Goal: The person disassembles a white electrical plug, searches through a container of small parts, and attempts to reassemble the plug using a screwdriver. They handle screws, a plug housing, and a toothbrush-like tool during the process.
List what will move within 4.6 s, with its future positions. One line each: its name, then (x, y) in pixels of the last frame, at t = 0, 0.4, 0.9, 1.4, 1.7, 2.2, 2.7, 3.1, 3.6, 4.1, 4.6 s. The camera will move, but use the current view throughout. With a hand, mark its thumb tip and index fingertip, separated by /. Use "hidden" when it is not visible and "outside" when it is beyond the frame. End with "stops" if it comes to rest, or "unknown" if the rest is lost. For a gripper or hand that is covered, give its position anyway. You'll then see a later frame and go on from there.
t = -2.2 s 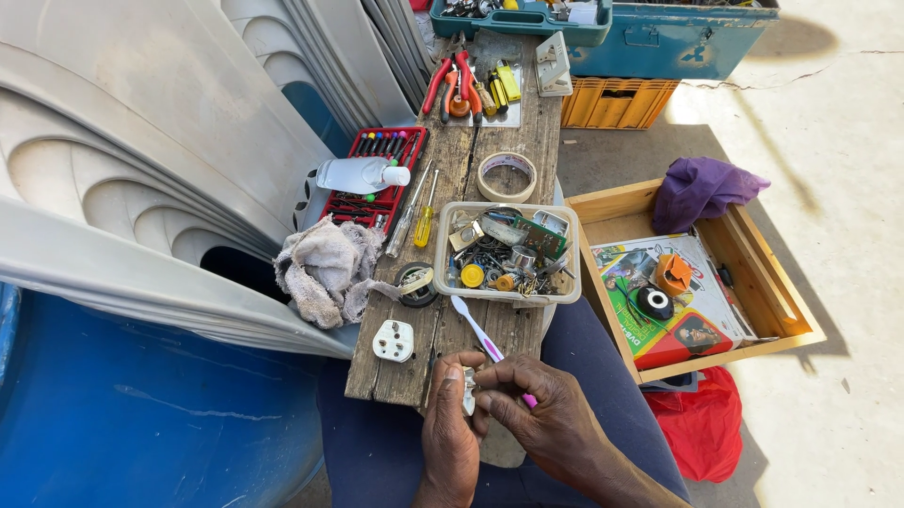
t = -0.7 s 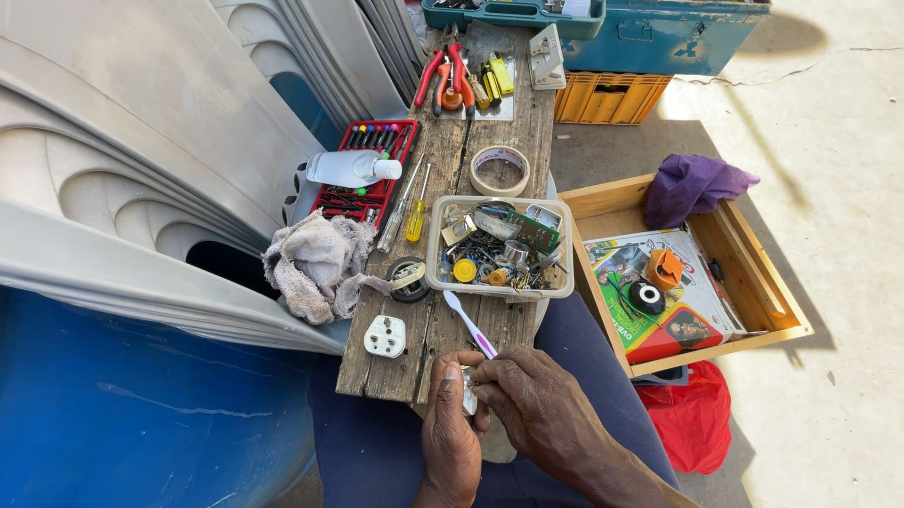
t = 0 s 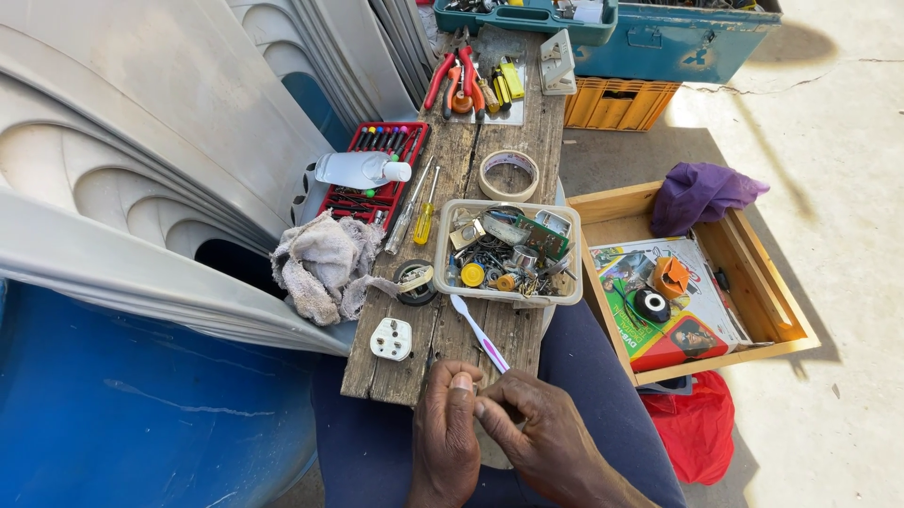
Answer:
cream plug cover: (458, 393) (451, 393) (471, 364) (461, 382) (458, 388) (459, 393) (458, 396) (457, 397) (454, 394) (450, 388) (456, 396)
left hand: (459, 381)/(479, 378) (467, 373)/(464, 382) (460, 366)/(475, 343) (478, 371)/(485, 361) (485, 371)/(491, 368) (490, 379)/(494, 374) (492, 384)/(496, 378) (489, 385)/(495, 379) (487, 380)/(492, 376) (475, 371)/(477, 367) (480, 376)/(481, 369)
right hand: (475, 403)/(479, 414) (489, 396)/(490, 397) (512, 378)/(510, 365) (507, 374)/(496, 357) (507, 376)/(495, 360) (504, 381)/(496, 367) (507, 386)/(498, 373) (506, 388)/(497, 374) (501, 370)/(496, 360) (498, 360)/(493, 345) (490, 383)/(483, 362)

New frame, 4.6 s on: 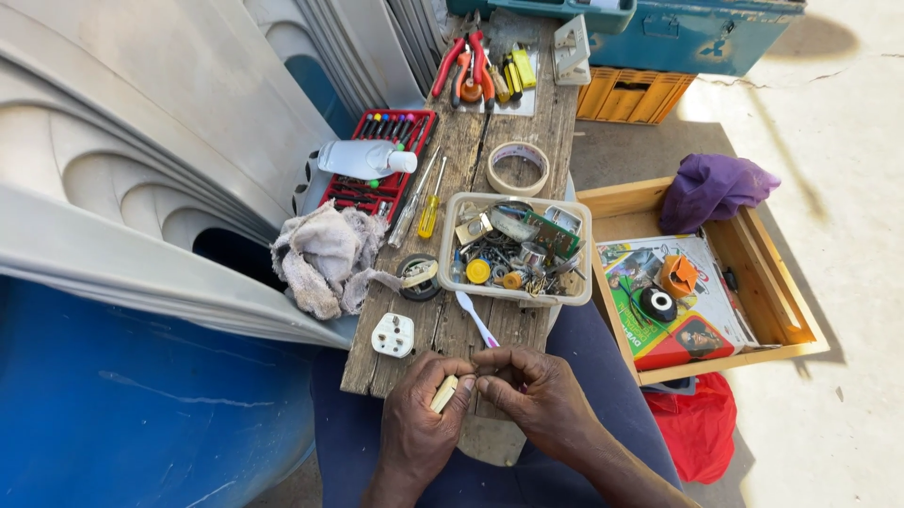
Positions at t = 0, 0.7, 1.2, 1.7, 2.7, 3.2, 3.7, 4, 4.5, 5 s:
cream plug cover: (444, 394) (429, 378) (433, 381) (439, 377) (403, 372) (412, 373) (415, 377) (415, 390) (414, 399) (426, 390)
left hand: (469, 375)/(469, 367) (442, 371)/(446, 359) (443, 377)/(445, 361) (448, 376)/(454, 356) (421, 345)/(444, 356) (434, 350)/(449, 358) (436, 353)/(447, 361) (438, 368)/(448, 373) (391, 384)/(440, 392) (408, 378)/(449, 385)
right hand: (479, 381)/(472, 359) (472, 342)/(471, 333) (477, 357)/(468, 346) (467, 358)/(472, 345) (473, 351)/(474, 335) (576, 252)/(566, 279) (577, 255)/(559, 264) (524, 275)/(523, 273) (403, 310)/(400, 293) (408, 298)/(405, 279)

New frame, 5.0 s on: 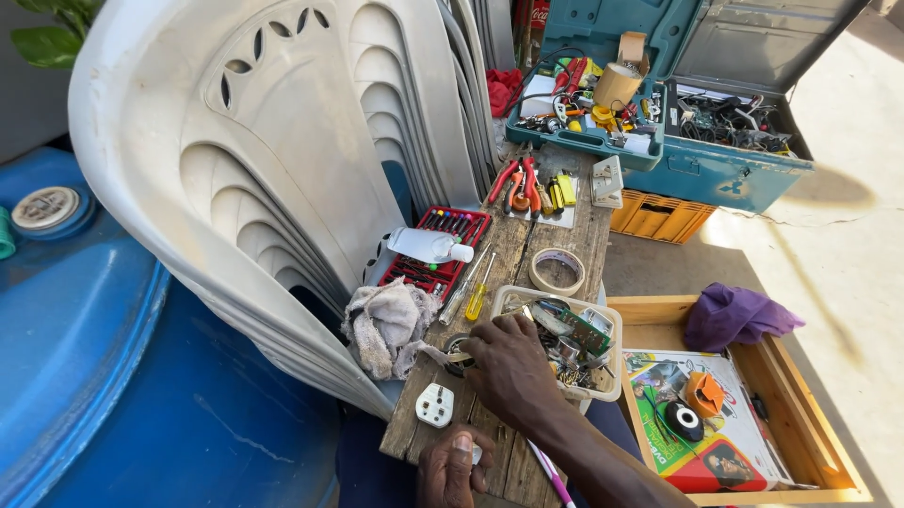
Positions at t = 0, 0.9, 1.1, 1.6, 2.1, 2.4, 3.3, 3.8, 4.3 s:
cream plug cover: (473, 453) (471, 457) (469, 449) (443, 438) (455, 444) (462, 445) (471, 447) (518, 423) (505, 430)
cream plug base with metal pins: (459, 353) (487, 334) (490, 368) (480, 400) (479, 413) (488, 414) (482, 406) (474, 412) (478, 443)
left hand: (461, 437)/(493, 453) (459, 438)/(489, 452) (457, 427)/(486, 416) (469, 421)/(483, 421) (459, 424)/(479, 421) (465, 428)/(482, 411) (460, 420)/(485, 410) (455, 414)/(483, 414) (465, 423)/(492, 445)
right hand: (465, 364)/(463, 347) (504, 344)/(503, 328) (501, 389)/(507, 359) (491, 426)/(505, 385) (489, 450)/(498, 432) (463, 474)/(467, 438) (479, 464)/(480, 460) (546, 424)/(534, 403) (516, 407)/(490, 406)

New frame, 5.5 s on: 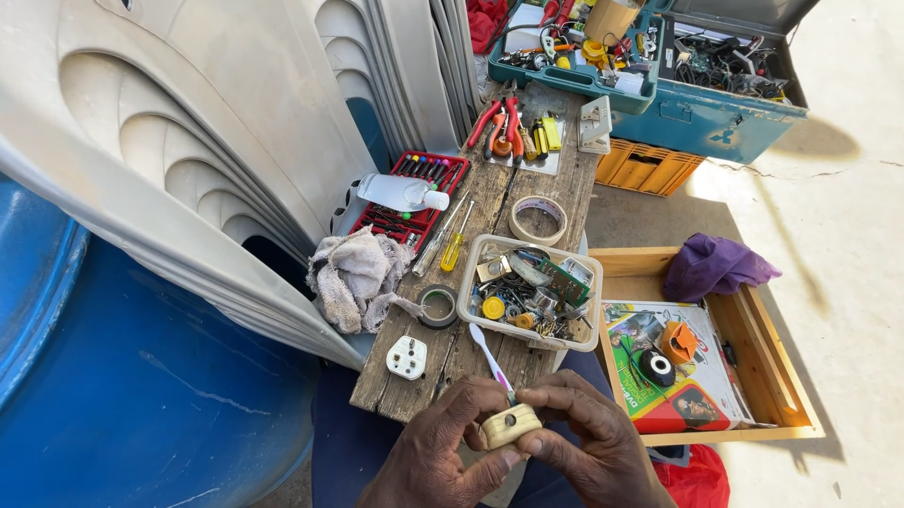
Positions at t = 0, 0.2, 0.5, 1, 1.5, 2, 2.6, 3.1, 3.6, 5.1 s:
cream plug cover: (510, 429) (513, 431) (519, 402) (424, 370) hidden hidden hidden hidden hidden hidden
cream plug base with metal pins: (508, 415) (513, 416) (520, 391) (441, 376) (438, 402) (434, 404) (446, 402) (448, 403) (446, 402) (449, 409)
yellow-handled screwdriver: (455, 244) (455, 244) (455, 244) (455, 244) (455, 244) (455, 244) (455, 244) (455, 244) (455, 244) (457, 213)
left hand: (518, 452)/(509, 410) (518, 453)/(516, 400) (511, 423)/(495, 350) (432, 366)/(437, 336) (417, 366)/(451, 378) (414, 368)/(451, 378) (420, 375)/(457, 379) (425, 380)/(460, 384) (417, 375)/(457, 375) (427, 370)/(465, 385)
right hand: (527, 445)/(518, 400) (524, 446)/(523, 407) (521, 421)/(530, 394) (496, 395)/(482, 364) (479, 387)/(480, 363) (476, 389)/(478, 378) (449, 423)/(451, 409) (448, 423)/(453, 410) (452, 421)/(449, 400) (449, 256)/(441, 265)

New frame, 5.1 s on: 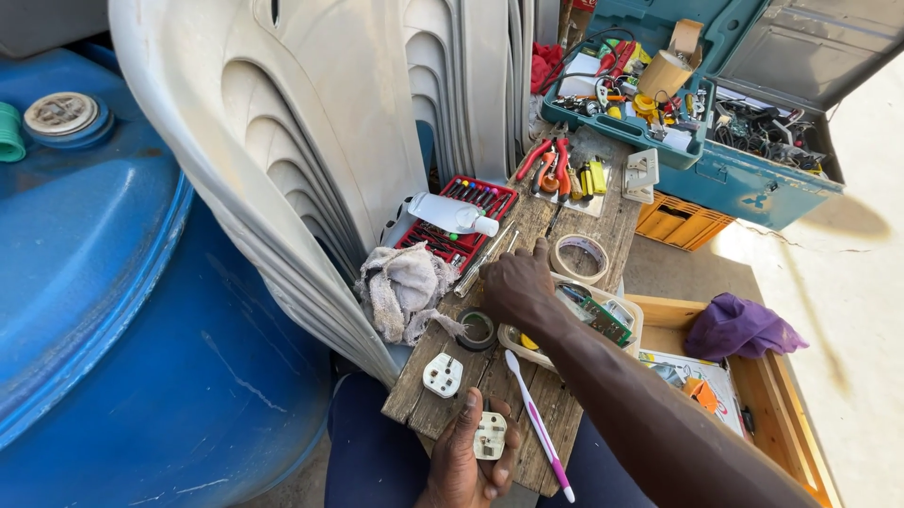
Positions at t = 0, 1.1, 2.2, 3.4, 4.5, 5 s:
yellow-handled screwdriver: (513, 243) hidden (583, 451) (579, 458) (573, 468) (571, 481)
left hand: (471, 392)/(506, 413) (471, 390)/(500, 412) (480, 392)/(509, 415) (476, 397)/(509, 418) (481, 405)/(510, 420) (483, 406)/(511, 422)
right hand: (500, 283)/(491, 290) (494, 277)/(500, 272) (615, 457)/(599, 445) (589, 458)/(590, 469) (576, 493)/(601, 469) (583, 466)/outside

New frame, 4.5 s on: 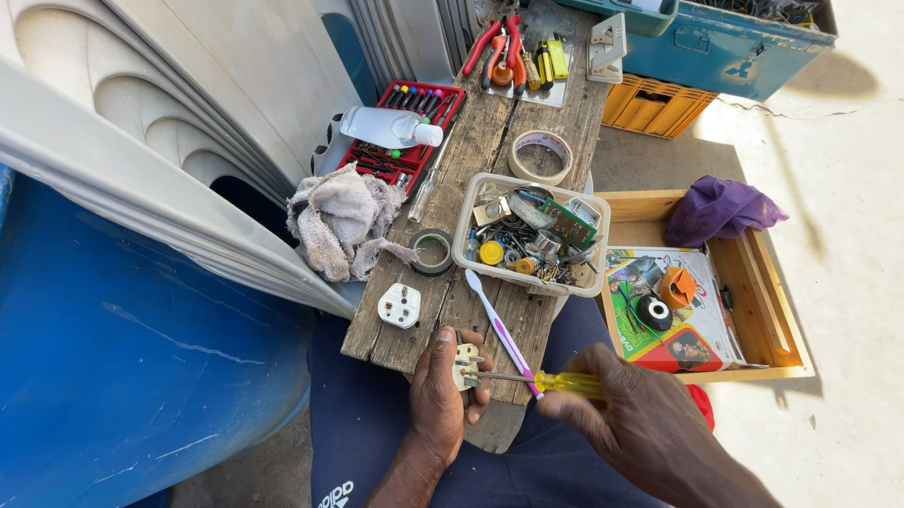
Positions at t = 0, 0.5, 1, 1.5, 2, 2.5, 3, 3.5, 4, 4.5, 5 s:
yellow-handled screwdriver: (544, 381) (541, 395) (528, 386) (531, 383) (545, 383) (549, 381) (554, 391) (538, 389) (533, 381) (505, 385) (512, 378)
right hand: (548, 405)/(574, 377) (552, 379)/(588, 430) (540, 390)/(570, 397) (539, 394)/(546, 391) (543, 399)/(540, 380) (546, 396)/(550, 377) (547, 400)/(560, 400) (540, 374)/(553, 408) (544, 382)/(550, 392) (549, 411)/(521, 381) (551, 411)/(526, 385)

